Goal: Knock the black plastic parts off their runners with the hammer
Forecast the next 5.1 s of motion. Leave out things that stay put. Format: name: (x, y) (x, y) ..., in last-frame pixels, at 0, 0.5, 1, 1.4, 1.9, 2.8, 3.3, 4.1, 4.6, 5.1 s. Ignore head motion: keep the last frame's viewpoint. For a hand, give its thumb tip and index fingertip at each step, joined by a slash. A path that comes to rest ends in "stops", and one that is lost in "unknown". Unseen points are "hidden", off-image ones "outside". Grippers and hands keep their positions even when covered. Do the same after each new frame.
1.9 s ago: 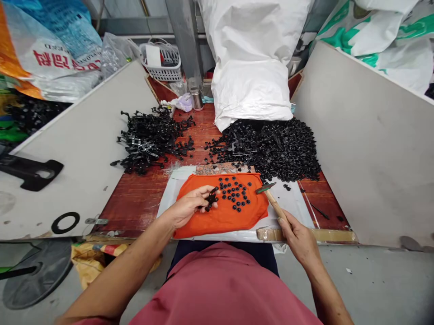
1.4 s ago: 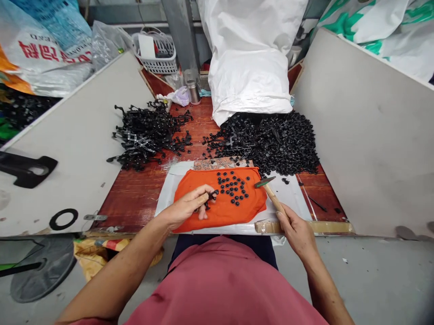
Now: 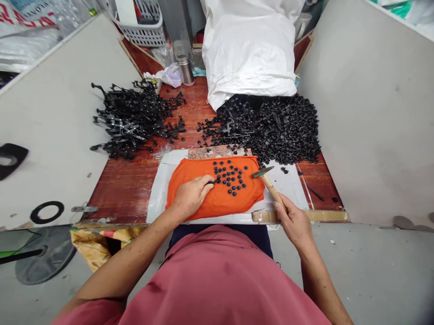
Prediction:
wooden-handled hammer with green head: (275, 193) (272, 194) (272, 191) (242, 194) (242, 195) (239, 194) (248, 199) (268, 196) (241, 189) (249, 183)
left hand: (211, 185)/(214, 183) (211, 185)/(214, 182) (211, 187)/(213, 181) (213, 187)/(213, 183) (200, 181)/(203, 168) (206, 177)/(205, 178) (213, 173)/(208, 174) (213, 176)/(212, 177) (213, 177)/(213, 177) (214, 180)/(214, 173)
right hand: (276, 202)/(274, 193) (275, 204)/(273, 193) (275, 203)/(271, 188) (252, 202)/(245, 185) (249, 205)/(242, 189) (249, 206)/(242, 188) (258, 212)/(251, 195) (274, 208)/(270, 193) (250, 197)/(243, 180) (251, 195)/(245, 182)

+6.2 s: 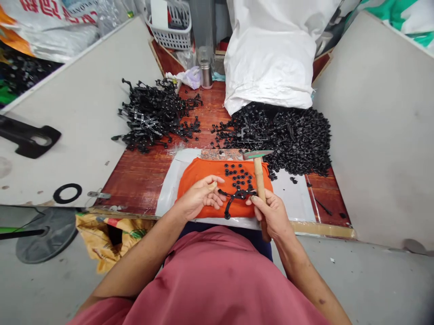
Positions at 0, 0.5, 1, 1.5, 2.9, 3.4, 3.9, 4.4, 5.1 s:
wooden-handled hammer with green head: (260, 185) (229, 211) (282, 205) (280, 206) (255, 199) (269, 195) (269, 197) (263, 196) (255, 203)
black plastic runner: (235, 196) (227, 198) (227, 190) (226, 191) (226, 192) stops
left hand: (221, 183)/(222, 184) (227, 189)/(225, 198) (229, 182)/(222, 191) (229, 183)/(223, 191) (228, 185)/(222, 190) (229, 187)/(221, 191) (227, 191)/(222, 194) stops
right hand: (250, 196)/(251, 199) (229, 221)/(225, 213) (283, 217)/(279, 205) (281, 216)/(278, 205) (262, 211)/(257, 193) (275, 212)/(273, 193) (276, 214)/(273, 193) (272, 212)/(267, 192) (265, 214)/(259, 197)

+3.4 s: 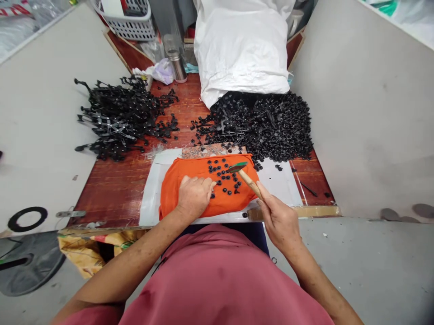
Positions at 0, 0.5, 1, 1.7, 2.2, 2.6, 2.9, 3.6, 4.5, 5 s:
wooden-handled hammer with green head: (254, 187) (253, 188) (248, 188) (241, 196) (270, 183) (285, 192) (285, 192) (285, 192) (285, 192) (280, 181)
black plastic runner: (214, 190) (215, 191) (216, 190) (214, 192) (213, 191) (202, 200) (196, 203) (185, 199) (206, 193) (206, 192)
small round black plastic part: (245, 215) (245, 215) (245, 215) (245, 215) (245, 215) (242, 210) (239, 207) (237, 190) hidden hidden
left hand: (215, 183)/(208, 189) (213, 188)/(209, 191) (213, 187)/(209, 191) (212, 187)/(208, 191) (212, 186)/(208, 192) (205, 189)/(197, 201) (201, 189)/(203, 203) (185, 191)/(183, 204) (205, 187)/(201, 196) (205, 186)/(201, 197)
right hand: (262, 202)/(258, 184) (262, 205)/(257, 184) (258, 203)/(252, 184) (252, 206)/(245, 190) (274, 193)/(271, 180) (249, 216)/(244, 216) (240, 206)/(237, 208) (243, 192)/(238, 191) (236, 182)/(233, 183) (275, 188)/(282, 185)

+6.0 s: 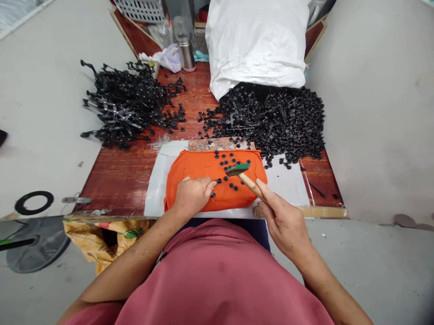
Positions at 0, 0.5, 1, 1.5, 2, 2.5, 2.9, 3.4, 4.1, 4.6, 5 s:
wooden-handled hammer with green head: (255, 188) (240, 195) (268, 184) (275, 187) (280, 189) (279, 188) (280, 189) (279, 189) (279, 190) (270, 191) (261, 192)
black plastic runner: (214, 189) (213, 190) (199, 174) hidden hidden hidden hidden hidden hidden hidden hidden
black plastic runner: hidden hidden hidden hidden (205, 112) (198, 165) (203, 177) (218, 179) (220, 179) stops
left hand: (214, 183)/(208, 190) (214, 183)/(207, 190) (196, 167)/(192, 173) (201, 99)/(200, 101) (202, 108)/(207, 102) (204, 154)/(203, 156) (202, 181)/(203, 180) (220, 180)/(219, 183) stops
right hand: (261, 204)/(255, 182) (252, 205)/(244, 186) (269, 197)/(268, 178) unknown

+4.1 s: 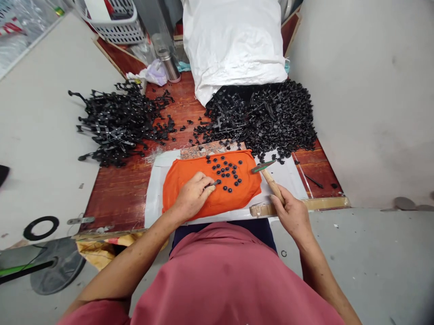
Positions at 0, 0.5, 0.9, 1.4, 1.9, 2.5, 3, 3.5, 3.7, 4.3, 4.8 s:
wooden-handled hammer with green head: (274, 187) (264, 189) (254, 192) (254, 194) (245, 187) (247, 184) (245, 184) (244, 185) (240, 190) (245, 181) (227, 185)
black plastic runner: (213, 183) (214, 183) (214, 182) (215, 183) (215, 183) (216, 182) (215, 183) (217, 183) (216, 184) (201, 183) (212, 194)
left hand: (213, 186)/(214, 189) (214, 185)/(215, 189) (213, 184)/(215, 189) (214, 185)/(215, 190) (214, 185)/(214, 188) (215, 185)/(215, 189) (214, 186)/(214, 191) (215, 186)/(215, 190) (215, 185)/(215, 190) (202, 178)/(208, 173) (210, 182)/(204, 182)
right hand: (273, 196)/(272, 184) (271, 200)/(265, 185) (262, 203)/(255, 187) (261, 204)/(254, 189) (253, 199)/(245, 182) (251, 194)/(245, 177) (252, 198)/(244, 180) (252, 199)/(243, 181) (250, 199)/(241, 183) (242, 194)/(238, 188) (222, 201)/(222, 197)

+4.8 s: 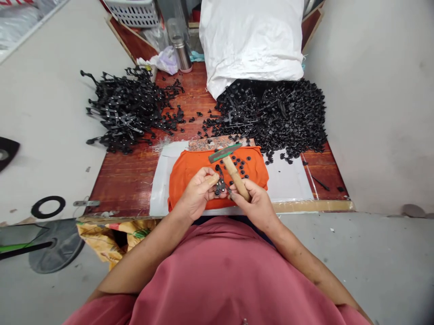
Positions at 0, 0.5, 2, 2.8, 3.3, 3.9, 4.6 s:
wooden-handled hammer with green head: (237, 179) (239, 178) (261, 194) stops
black plastic runner: (221, 187) (225, 195) (227, 186) stops
left hand: (221, 175)/(214, 175) (226, 195)/(224, 201) (223, 182)/(221, 190) stops
right hand: (232, 195)/(231, 190) (234, 195)/(233, 190) (270, 209)/(265, 187) (268, 207)/(263, 188) (268, 206)/(263, 188) (268, 207)/(262, 189) (265, 207)/(258, 187)

